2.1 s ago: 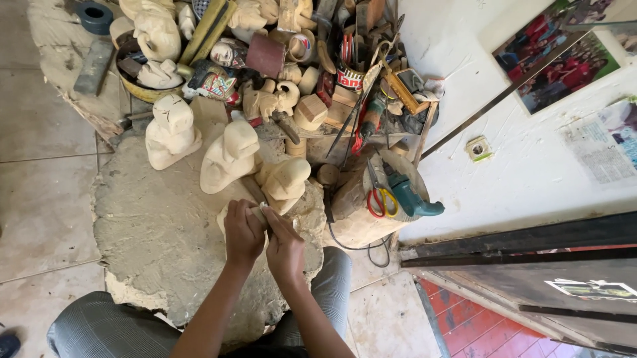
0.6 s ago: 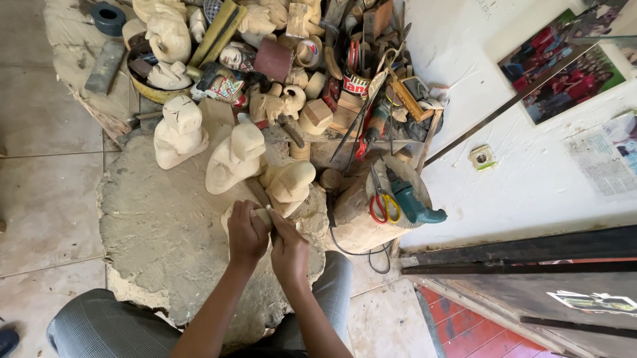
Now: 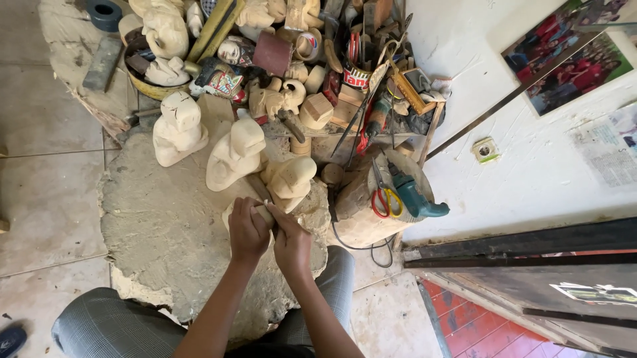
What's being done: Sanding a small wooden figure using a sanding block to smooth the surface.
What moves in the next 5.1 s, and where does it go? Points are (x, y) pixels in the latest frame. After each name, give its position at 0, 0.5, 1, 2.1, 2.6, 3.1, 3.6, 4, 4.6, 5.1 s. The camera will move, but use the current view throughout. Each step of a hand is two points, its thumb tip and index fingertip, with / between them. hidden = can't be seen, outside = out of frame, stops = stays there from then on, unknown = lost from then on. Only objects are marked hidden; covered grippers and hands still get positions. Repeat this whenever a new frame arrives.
small carved wooden figure: (255, 216) (257, 216) (257, 215) (260, 228) (263, 237) (256, 227) (250, 228) (251, 225) stops
dark brown sanding block: (273, 217) (276, 220) (271, 213) (296, 239) (306, 243) (293, 234) (274, 229) (274, 222) (270, 213) (275, 220)
left hand: (253, 208)/(261, 208) (253, 207)/(260, 209) (253, 206)/(260, 206) (278, 218)/(271, 214) (276, 242)/(281, 211) (256, 206)/(250, 207) (234, 204)/(247, 212) (237, 206)/(247, 214) (243, 210)/(248, 216) (242, 212)/(247, 217)
right hand: (284, 224)/(269, 207) (286, 227)/(271, 208) (282, 216)/(266, 202) (305, 235)/(305, 224) (317, 238)/(315, 228) (295, 235)/(299, 223) (272, 236)/(270, 213) (272, 239)/(266, 218) (276, 227)/(265, 206) (276, 235)/(269, 214)

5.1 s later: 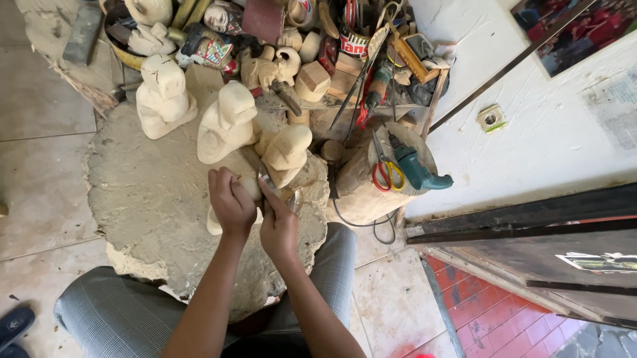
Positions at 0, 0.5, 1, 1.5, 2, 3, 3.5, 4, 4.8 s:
dark brown sanding block: (267, 188) (270, 210) (258, 190) (263, 196) (264, 189) (265, 193) (263, 183) (262, 181) (278, 208)
left hand: (233, 181)/(238, 186) (242, 182)/(262, 174) (230, 167)/(246, 174) (229, 172)/(249, 169) stops
right hand: (269, 204)/(261, 182) (276, 213)/(279, 193) (258, 205)/(258, 184) (263, 209)/(264, 188) (262, 204)/(264, 182) (268, 213)/(261, 191) (266, 195)/(261, 174) (268, 195)/(261, 174) (286, 216)/(288, 200)

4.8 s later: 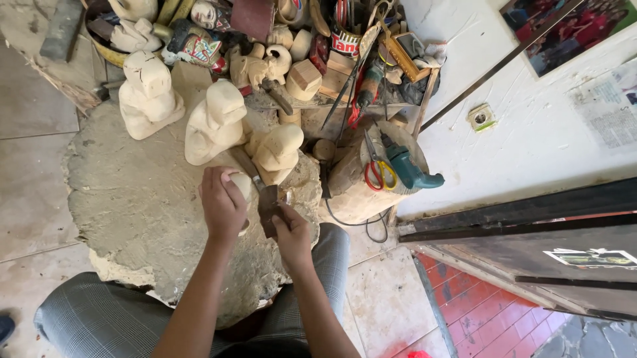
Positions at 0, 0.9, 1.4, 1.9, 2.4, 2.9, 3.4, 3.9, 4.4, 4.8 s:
small carved wooden figure: (240, 190) (203, 186) (211, 181) (228, 188) (235, 194) (238, 188) stops
dark brown sanding block: (269, 210) (254, 208) (227, 195) (238, 203) (249, 202) (251, 203) (252, 200) (253, 195) (254, 201) (255, 201)
left hand: (223, 175)/(237, 175) (175, 133)/(204, 150) (176, 161)/(209, 161) (192, 174)/(219, 170) (231, 177)/(234, 175) stops
right hand: (277, 218)/(279, 202) (262, 211)/(260, 200) (222, 199)/(223, 182) (243, 212)/(238, 199) (247, 211)/(248, 188) (257, 209)/(258, 188) (257, 199)/(255, 178) (258, 197)/(255, 176) (264, 203)/(260, 184) (264, 204)/(261, 185)

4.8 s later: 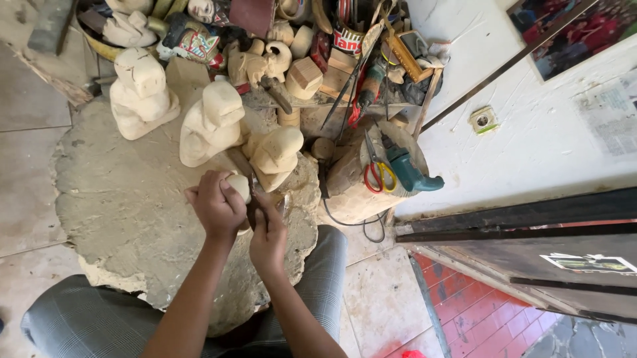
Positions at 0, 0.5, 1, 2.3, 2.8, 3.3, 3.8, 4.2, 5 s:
small carved wooden figure: (238, 192) (238, 193) (238, 193) (239, 192) (239, 194) (239, 193) (229, 202) (200, 198) (207, 189)
dark brown sanding block: (253, 209) (253, 201) (255, 194) (256, 207) (257, 209) (256, 199) (272, 211) (248, 206) (204, 226)
left hand: (225, 180)/(234, 178) (226, 181)/(234, 178) (227, 180)/(234, 177) (227, 182)/(235, 178) (227, 181)/(235, 179) (226, 181)/(234, 178) (209, 177)/(223, 175) (166, 156)/(191, 162) (175, 150)/(197, 156)
right hand: (263, 212)/(259, 192) (260, 204)/(257, 184) (263, 198)/(260, 180) (256, 199)/(244, 198) (259, 204)/(249, 199) (262, 191)/(252, 189) (287, 210)/(279, 208) (257, 206)/(252, 193) (221, 226)/(210, 218)

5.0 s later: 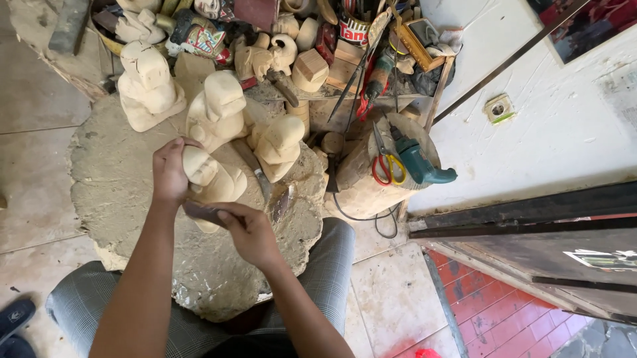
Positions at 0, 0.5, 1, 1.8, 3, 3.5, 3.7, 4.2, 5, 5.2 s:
small carved wooden figure: (211, 179) (212, 184) (232, 181) (239, 179) stops
dark brown sanding block: (204, 213) (248, 203) (247, 197) (256, 195) (254, 181) (255, 188) (257, 187) (256, 182) (258, 198) (259, 176)
left hand: (179, 141)/(201, 147) (182, 145)/(202, 150) (210, 165)/(228, 166) (222, 164)/(235, 163) (226, 164)/(237, 164) stops
right hand: (221, 213)/(210, 205) (255, 196)/(253, 190) (248, 194)/(244, 181) (261, 186)/(253, 177) (258, 171)/(249, 168) (261, 180)/(250, 177) (264, 179)/(253, 181) (264, 175)/(257, 167) (260, 187)/(253, 179) (260, 164)/(254, 158)

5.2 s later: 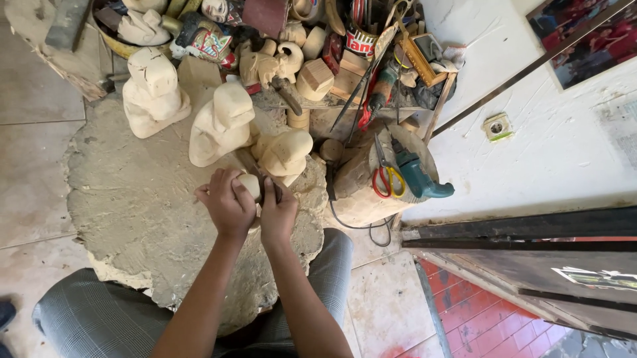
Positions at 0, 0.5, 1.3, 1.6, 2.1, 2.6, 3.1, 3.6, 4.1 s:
small carved wooden figure: (247, 191) (249, 191) (242, 206) (244, 199) stops
dark brown sanding block: (267, 189) (269, 188) (263, 212) (257, 213) (258, 209) (258, 208) (258, 213) (260, 191) (260, 189)
right hand: (269, 178)/(263, 171) (270, 176)/(264, 172) (262, 200)/(259, 195) (260, 210)/(258, 195) (263, 209)/(261, 196) (264, 208)/(260, 194) (262, 204)/(260, 193) (263, 185)/(258, 176) (263, 182)/(260, 173)

